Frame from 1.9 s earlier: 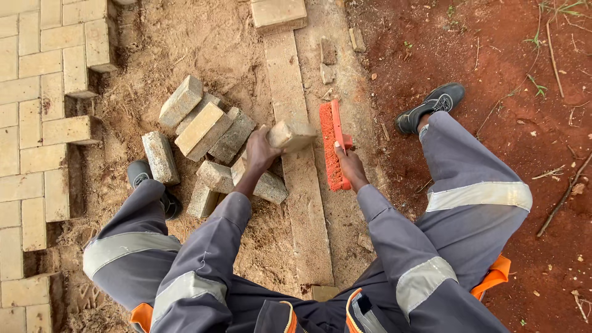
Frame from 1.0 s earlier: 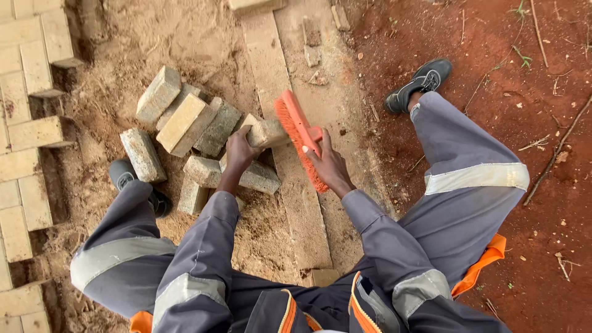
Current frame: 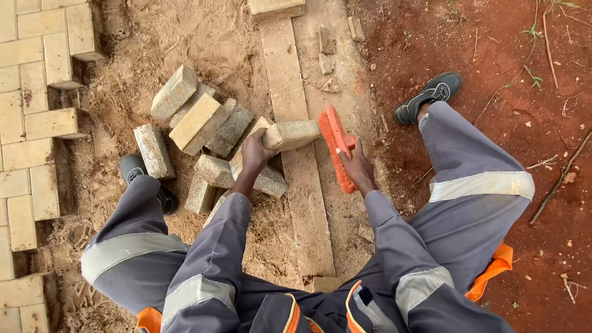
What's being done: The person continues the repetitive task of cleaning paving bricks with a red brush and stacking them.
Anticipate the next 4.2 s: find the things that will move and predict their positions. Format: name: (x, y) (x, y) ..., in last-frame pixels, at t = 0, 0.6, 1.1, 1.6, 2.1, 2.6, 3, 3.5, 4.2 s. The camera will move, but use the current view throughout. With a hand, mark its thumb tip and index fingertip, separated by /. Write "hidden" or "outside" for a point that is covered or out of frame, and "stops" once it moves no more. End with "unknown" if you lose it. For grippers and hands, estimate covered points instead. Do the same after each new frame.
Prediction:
red scrub brush: (337, 148) (327, 143) (344, 134) (330, 149) (328, 148) (333, 151) (328, 147) (314, 143) (298, 147)
tan paving brick: (291, 135) (297, 137) (303, 134) (294, 138) (289, 139) (288, 144) (293, 135) (284, 137) (276, 139)
left hand: (277, 153)/(268, 133) (303, 150)/(288, 130) (306, 148)/(288, 129) (304, 146)/(287, 129) (303, 147)/(285, 130) (288, 159)/(273, 123) (295, 141)/(275, 120) (289, 150)/(271, 129) (280, 149)/(262, 131)
right hand: (340, 151)/(356, 141) (331, 163)/(349, 131) (334, 148)/(347, 120) (325, 168)/(334, 134) (324, 162)/(336, 130) (335, 152)/(347, 136) (334, 151)/(348, 134) (321, 151)/(334, 130) (311, 162)/(323, 138)

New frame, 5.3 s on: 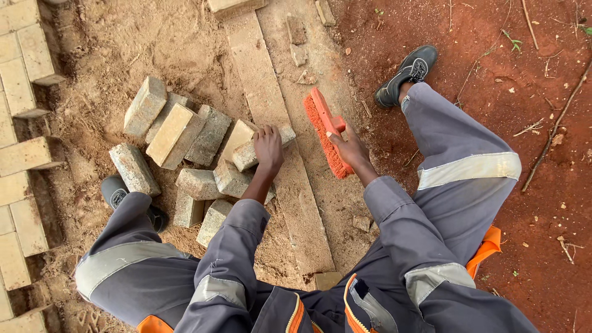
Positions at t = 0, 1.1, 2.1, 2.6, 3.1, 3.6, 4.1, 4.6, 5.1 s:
red scrub brush: (327, 131) (314, 128) (310, 161) (310, 161) (310, 161) (310, 161) (310, 161) (297, 155) (304, 147)
tan paving brick: (262, 148) (281, 142) (264, 139) (229, 45) outside outside stops
tan paving brick: (238, 182) (238, 182) (238, 182) (238, 182) (238, 182) (238, 182) (238, 182) (237, 176) (251, 163)
left hand: (274, 143)/(273, 130) (287, 155)/(270, 142) (274, 137)/(256, 131) (232, 95)/(218, 92) (231, 89)/(226, 84) (205, 105)/(211, 111) (250, 167)/(219, 165) (245, 176)/(224, 160) (259, 165)/(244, 150)
right hand: (335, 133)/(349, 122) (318, 148)/(327, 117) (291, 140)/(297, 125) (250, 62)/(257, 35) (241, 10)/outside (242, 29)/outside (299, 127)/(314, 123) (300, 167)/(315, 152) (297, 157)/(312, 147)

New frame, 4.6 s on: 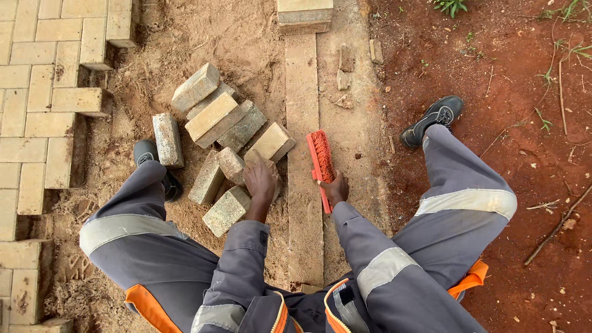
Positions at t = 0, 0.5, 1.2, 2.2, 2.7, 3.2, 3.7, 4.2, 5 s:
red scrub brush: (321, 168) (329, 163) (330, 151) (302, 173) (333, 174) (307, 174) (339, 156) (322, 170) (353, 160)
tan paving brick: (263, 171) (281, 162) (294, 157) (279, 153) (294, 156) (279, 152) (298, 157) (305, 157) (310, 151)
left hand: (271, 173)/(256, 153) (289, 165)/(279, 148) (281, 168)/(275, 144) (284, 164)/(272, 142) (285, 166)/(274, 143) (284, 163)/(273, 142) (289, 168)/(284, 137) (307, 167)/(296, 148) (310, 164)/(292, 144)
right hand: (320, 180)/(338, 170) (321, 169)/(337, 165) (324, 166)/(338, 155) (303, 178)/(319, 154) (330, 176)/(347, 159) (305, 180)/(325, 158) (341, 158)/(362, 143) (324, 185)/(340, 157) (354, 172)/(370, 143)

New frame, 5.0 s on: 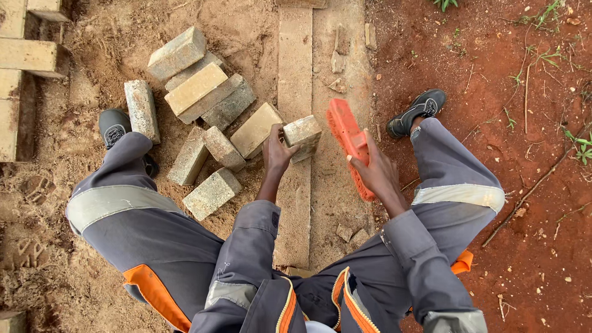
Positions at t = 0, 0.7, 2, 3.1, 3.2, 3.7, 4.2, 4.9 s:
red scrub brush: (351, 148) (307, 157) (338, 157) (341, 154) (344, 152) (336, 152) (348, 135) (334, 142)
tan paving brick: (302, 136) (299, 135) (361, 148) (313, 143) (312, 143) (327, 133) (323, 123) (309, 124)
left hand: (302, 149)/(285, 127) (265, 144)/(263, 154) (288, 152)/(302, 135) (285, 166)/(263, 154) (287, 171)/(263, 160) (304, 149)/(283, 132) (305, 148)/(294, 127) (303, 147)/(295, 124)
right hand: (352, 160)/(369, 132) (307, 168)/(325, 152) (340, 156)/(352, 155) (333, 152)/(351, 146) (337, 151)/(354, 148) (334, 153)/(347, 150) (345, 150)/(366, 126) (337, 162)/(350, 129)

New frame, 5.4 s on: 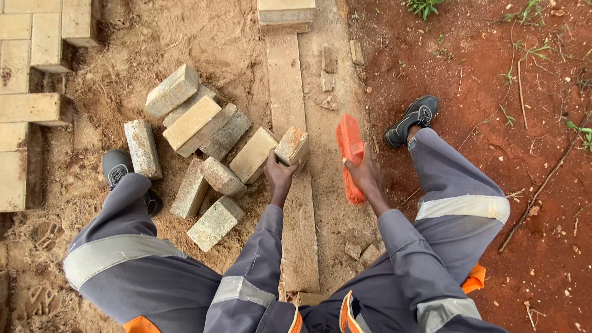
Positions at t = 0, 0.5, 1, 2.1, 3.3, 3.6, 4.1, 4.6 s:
red scrub brush: (352, 157) (268, 206) (268, 206) (268, 206) (251, 207) (252, 206) (268, 219) (323, 181)
tan paving brick: (292, 146) (259, 104) outside outside stops
tan paving brick: (223, 177) (223, 177) (223, 177) (223, 177) (216, 173) (241, 164) (255, 160) (291, 155)
left hand: (300, 164)/(283, 151) (266, 123)/(246, 129) (278, 40)/(267, 52) (182, 141)/(175, 146) (207, 170)/(183, 178) (224, 164)/(200, 168) (260, 167)/(236, 154) (294, 170)/(280, 150)
right hand: (345, 163)/(363, 144) (305, 158)/(310, 153) (316, 42)/(318, 43) (296, 159)/(296, 164) (253, 220)/(247, 222) (249, 208)/(262, 208) (267, 204)/(273, 208) (323, 177)/(330, 149)

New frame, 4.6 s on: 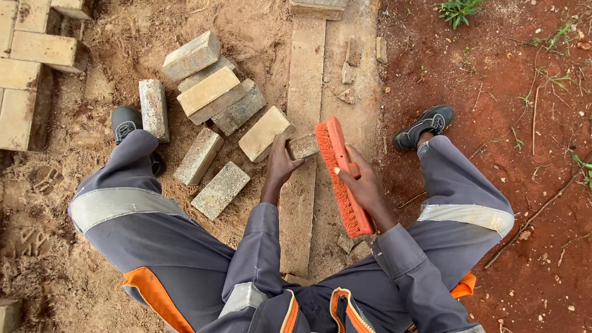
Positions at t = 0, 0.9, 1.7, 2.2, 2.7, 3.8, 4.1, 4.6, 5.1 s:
red scrub brush: (343, 176) (328, 148) (354, 144) (348, 143) (335, 165) (305, 162) (326, 157) (315, 165) (328, 157)
tan paving brick: (304, 145) (298, 146) (299, 143) (307, 146) (295, 147) (281, 146) (283, 146) (285, 146) (298, 171)
left hand: (305, 161)/(293, 138) (302, 159)/(286, 141) (299, 157)/(288, 133) (302, 158)/(297, 134) (284, 162)/(272, 127) (279, 160)/(256, 134) (274, 153)/(258, 144) (283, 152)/(267, 154) (294, 181)/(282, 191)
right hand: (337, 172)/(347, 145) (317, 150)/(323, 126) (348, 137)/(358, 118) (351, 134)/(359, 119) (329, 159)/(338, 145) (306, 168)/(308, 147) (325, 153)/(334, 136) (316, 161)/(327, 144) (330, 146)/(341, 138)

